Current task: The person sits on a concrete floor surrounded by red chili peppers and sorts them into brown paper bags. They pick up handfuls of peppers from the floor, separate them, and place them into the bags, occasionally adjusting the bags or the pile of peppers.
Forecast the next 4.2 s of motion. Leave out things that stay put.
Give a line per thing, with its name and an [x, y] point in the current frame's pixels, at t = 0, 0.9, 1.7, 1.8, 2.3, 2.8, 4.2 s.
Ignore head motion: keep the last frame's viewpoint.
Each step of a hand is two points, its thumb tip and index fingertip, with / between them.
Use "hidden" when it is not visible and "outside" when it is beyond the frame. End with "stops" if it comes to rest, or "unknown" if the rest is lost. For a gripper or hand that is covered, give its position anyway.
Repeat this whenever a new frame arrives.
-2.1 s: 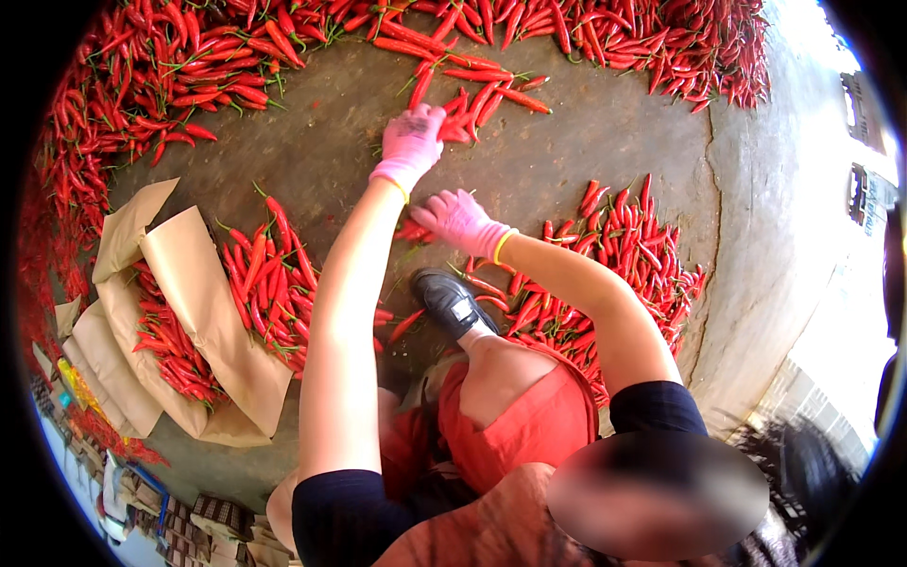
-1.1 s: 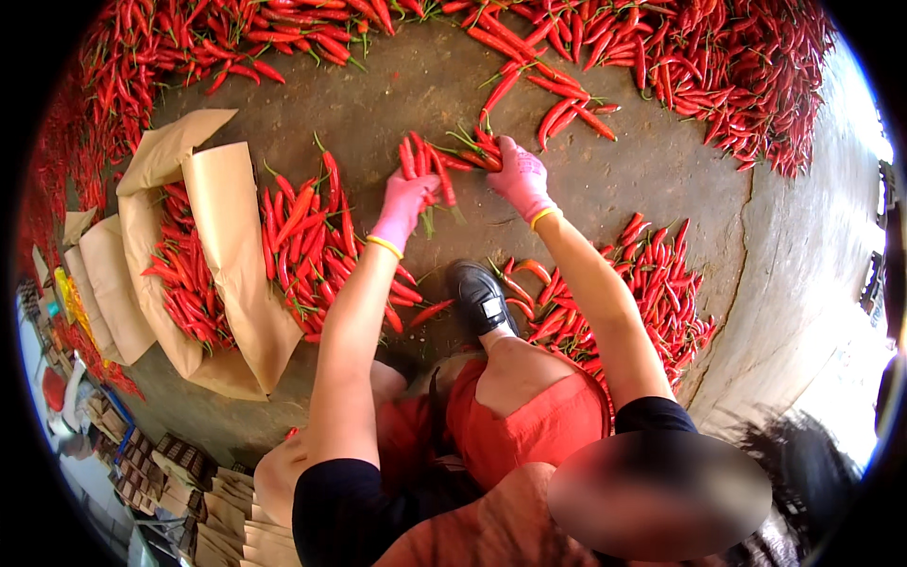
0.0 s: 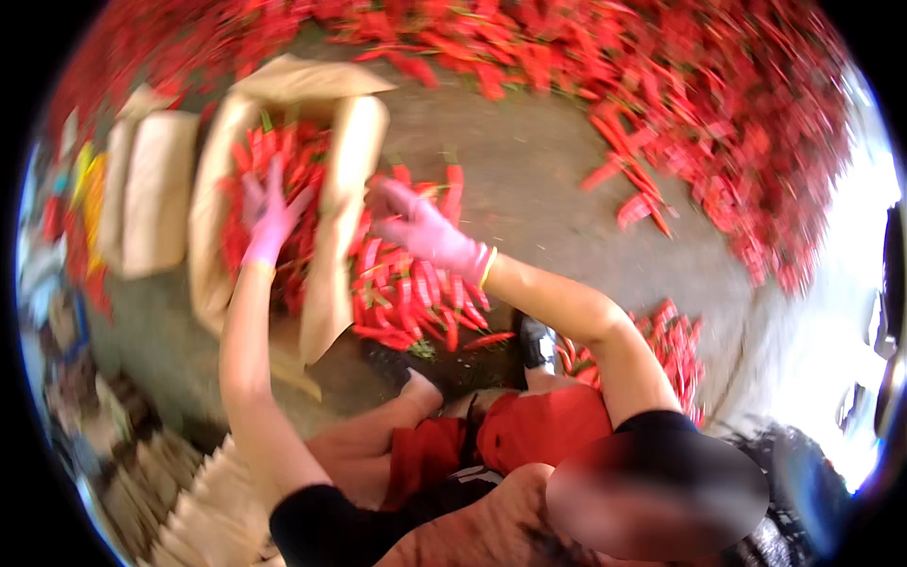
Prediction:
small bunch of red chili peppers: hidden [550, 187] [498, 204] [485, 218] hidden hidden hidden
small bunch of red chili peppers: hidden [557, 229] [528, 246] [479, 255] hidden hidden hidden
left hand: [303, 195]/[273, 157] [493, 257]/[499, 231] [512, 260]/[535, 236] [445, 273]/[465, 243] [528, 353]/[540, 342] [422, 276]/[422, 267] [619, 363]/[618, 354]
right hand: [370, 227]/[368, 184] [601, 261]/[603, 237] [514, 217]/[512, 190] [517, 218]/[518, 182] [594, 350]/[595, 341] [582, 331]/[586, 327] [611, 371]/[610, 373]

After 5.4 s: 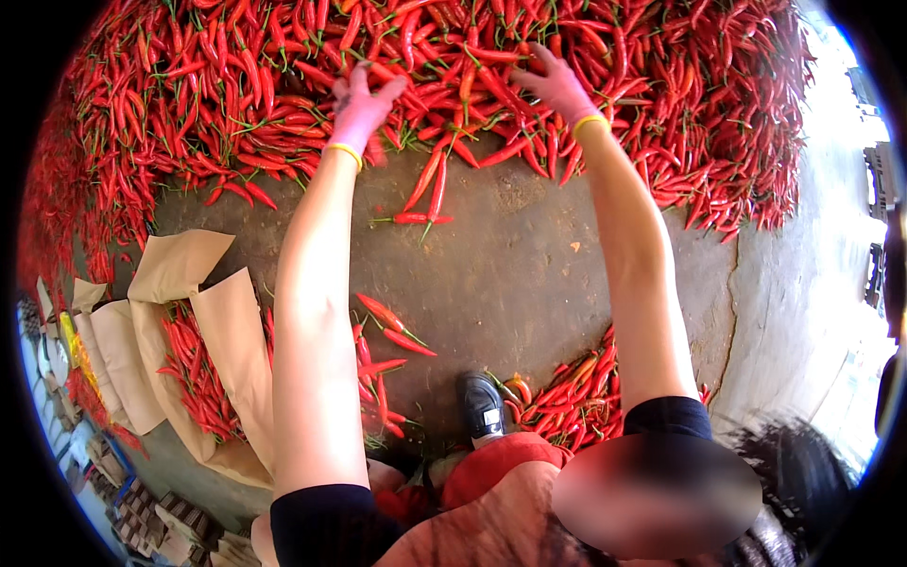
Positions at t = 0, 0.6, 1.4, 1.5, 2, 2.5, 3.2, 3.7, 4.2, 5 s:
large clump of red chili peppers: [456, 88] [448, 123] [456, 187] [440, 195] [446, 193] [446, 193] hidden hidden hidden hidden
small bunch of red chili peppers: hidden hidden hidden hidden hidden hidden hidden hidden [555, 248] [474, 295]
orange-red chili pepper: hidden hidden hidden hidden hidden hidden [448, 293] [443, 297] [349, 310] [349, 310]
left hand: [403, 82]/[364, 64] [424, 120]/[391, 91] [404, 333]/[399, 299] [379, 350]/[374, 322] [395, 320]/[394, 304] [325, 320]/[322, 319] [394, 382]/[395, 351] [462, 361]/[469, 335] [365, 392]/[376, 367] [392, 377]/[402, 353]
right hand: [514, 77]/[534, 46] [459, 127]/[475, 94] [483, 222]/[473, 172] [475, 221]/[459, 180] [445, 316]/[437, 291] [414, 321]/[416, 308] [404, 345]/[403, 322] [565, 380]/[560, 362] [547, 257]/[552, 245] [477, 306]/[469, 291]

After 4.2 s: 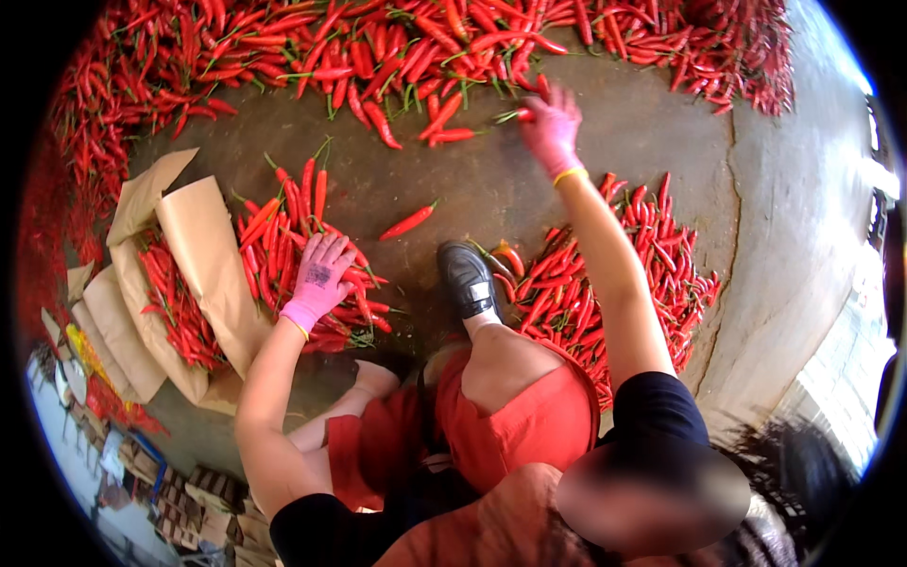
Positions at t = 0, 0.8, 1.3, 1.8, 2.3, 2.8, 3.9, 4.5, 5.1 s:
small bunch of red chili peppers: [531, 105] [448, 157] [409, 197] [435, 169] [371, 33] hidden hidden hidden hidden
handful of red chili peppers: hidden hidden hidden hidden hidden [308, 66] [346, 178] [379, 194] [371, 212]
handful of red chili peppers: hidden hidden hidden hidden hidden hidden [353, 23] [493, 170] [456, 193]
left hand: [346, 284]/[353, 252] [371, 261]/[378, 231] [433, 259]/[425, 237] [377, 134]/[389, 107] [441, 235]/[443, 216] [323, 89]/[308, 69] [368, 191]/[346, 162] [374, 220]/[369, 197] [377, 235]/[363, 207]
right hand: [524, 116]/[527, 103] [453, 169]/[442, 153] [412, 212]/[406, 197] [444, 166]/[427, 153] [368, 47]/[377, 29] [385, 90]/[376, 82] [362, 35]/[362, 1] [500, 184]/[508, 143] [461, 195]/[442, 183]

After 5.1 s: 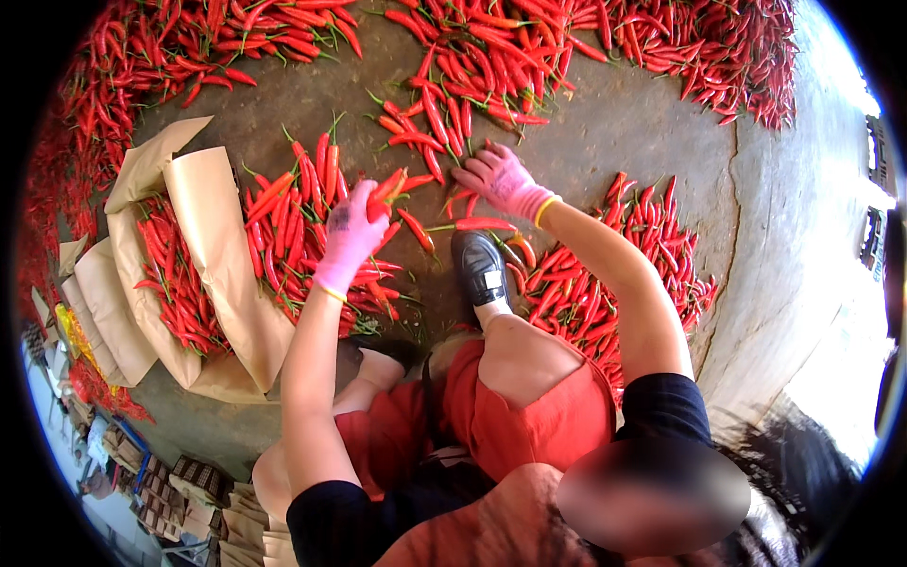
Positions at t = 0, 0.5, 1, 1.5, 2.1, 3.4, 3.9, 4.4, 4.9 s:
handful of red chili peppers: [385, 194] [421, 227] [359, 152] [180, 317] [185, 315] [185, 315] hidden hidden hidden
handful of red chili peppers: [471, 181] [513, 164] [452, 97] hidden hidden hidden hidden hidden hidden
left hand: [389, 219]/[377, 189] [411, 240]/[411, 212] [378, 163]/[371, 148] [172, 322]/[159, 303] [246, 289]/[236, 258] [405, 152]/[408, 123] [368, 206]/[369, 180] [391, 207]/[391, 203] [387, 152]/[380, 144]
right hand: [475, 184]/[457, 170] [510, 185]/[514, 151] [459, 122]/[472, 83] [242, 293]/[211, 251] [404, 223]/[401, 205] [469, 152]/[456, 136] [402, 92]/[404, 68] [431, 192]/[422, 183] [446, 247]/[426, 226]

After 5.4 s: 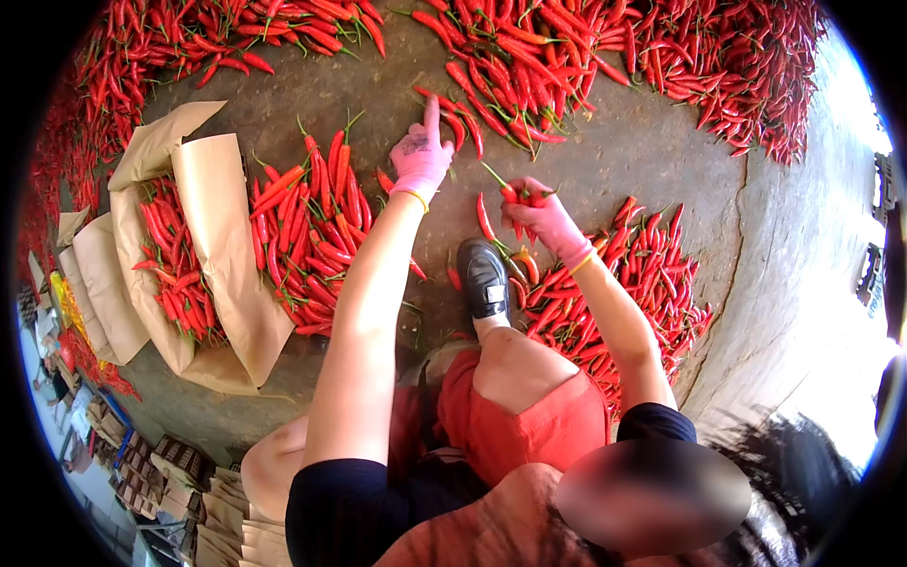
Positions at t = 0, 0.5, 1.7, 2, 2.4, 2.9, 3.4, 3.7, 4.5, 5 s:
handful of red chili peppers: [522, 201] [438, 175] [515, 194] [571, 211] [439, 170] [474, 122] [504, 101] [507, 157] [524, 129] [538, 115]
dark green chili pepper: hidden hidden [479, 150] [479, 150] [442, 147] [458, 140] [477, 133] [489, 128] hidden hidden
left hand: [447, 146]/[429, 103] [357, 206]/[340, 186] [434, 208]/[425, 192] [447, 201]/[456, 177] [395, 275]/[390, 250] [472, 133]/[472, 104] [414, 176]/[411, 149] [391, 184]/[386, 166] [435, 129]/[448, 113] [469, 123]/[475, 110]
right hand: [508, 209]/[505, 197] [444, 167]/[438, 159] [525, 205]/[510, 187] [558, 217]/[556, 202] [450, 168]/[454, 153] [475, 131]/[488, 106] [511, 105]/[509, 80] [503, 172]/[499, 139] [522, 123]/[522, 94] [529, 134]/[530, 111]

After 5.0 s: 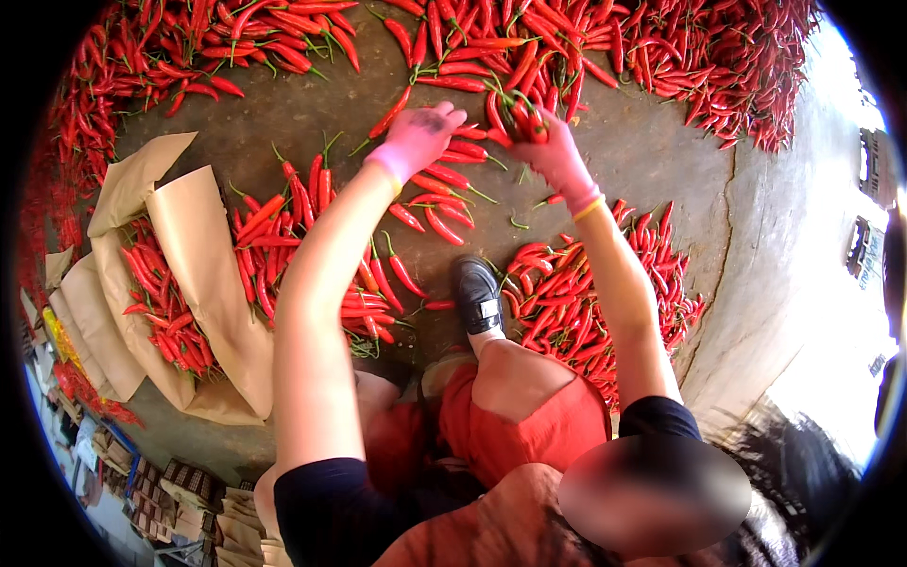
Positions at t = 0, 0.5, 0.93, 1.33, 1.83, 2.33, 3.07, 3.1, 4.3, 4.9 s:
handful of red chili peppers: [522, 123] [451, 215] [473, 138] [451, 143] [453, 111] [405, 224] [171, 315] [171, 315] hidden hidden
small bunch of red chili peppers: [441, 191] [441, 191] [441, 191] [438, 202] [449, 178] [370, 234] [161, 321] [161, 321] hidden hidden
long red chili pepper: [391, 112] [391, 112] [340, 106] hidden hidden hidden hidden hidden hidden hidden
red chili pepper: [405, 276] [405, 276] [405, 276] [405, 276] [405, 276] [405, 276] [405, 276] [405, 276] [405, 276] [396, 251]
left hand: [449, 135]/[455, 121] [335, 184]/[329, 167] [349, 117]/[337, 115] [410, 196]/[418, 177] [429, 181]/[440, 156] [383, 246]/[377, 224] [188, 323]/[142, 323] [185, 328]/[140, 327] [367, 265]/[344, 251] [410, 257]/[405, 256]
right hand: [513, 145]/[513, 121] [454, 248]/[436, 216] [470, 165]/[473, 132] [460, 166]/[456, 117] [468, 136]/[475, 91] [401, 257]/[393, 217] [462, 238]/[437, 208] [483, 244]/[461, 218] [509, 109]/[525, 72] [516, 200]/[516, 182]

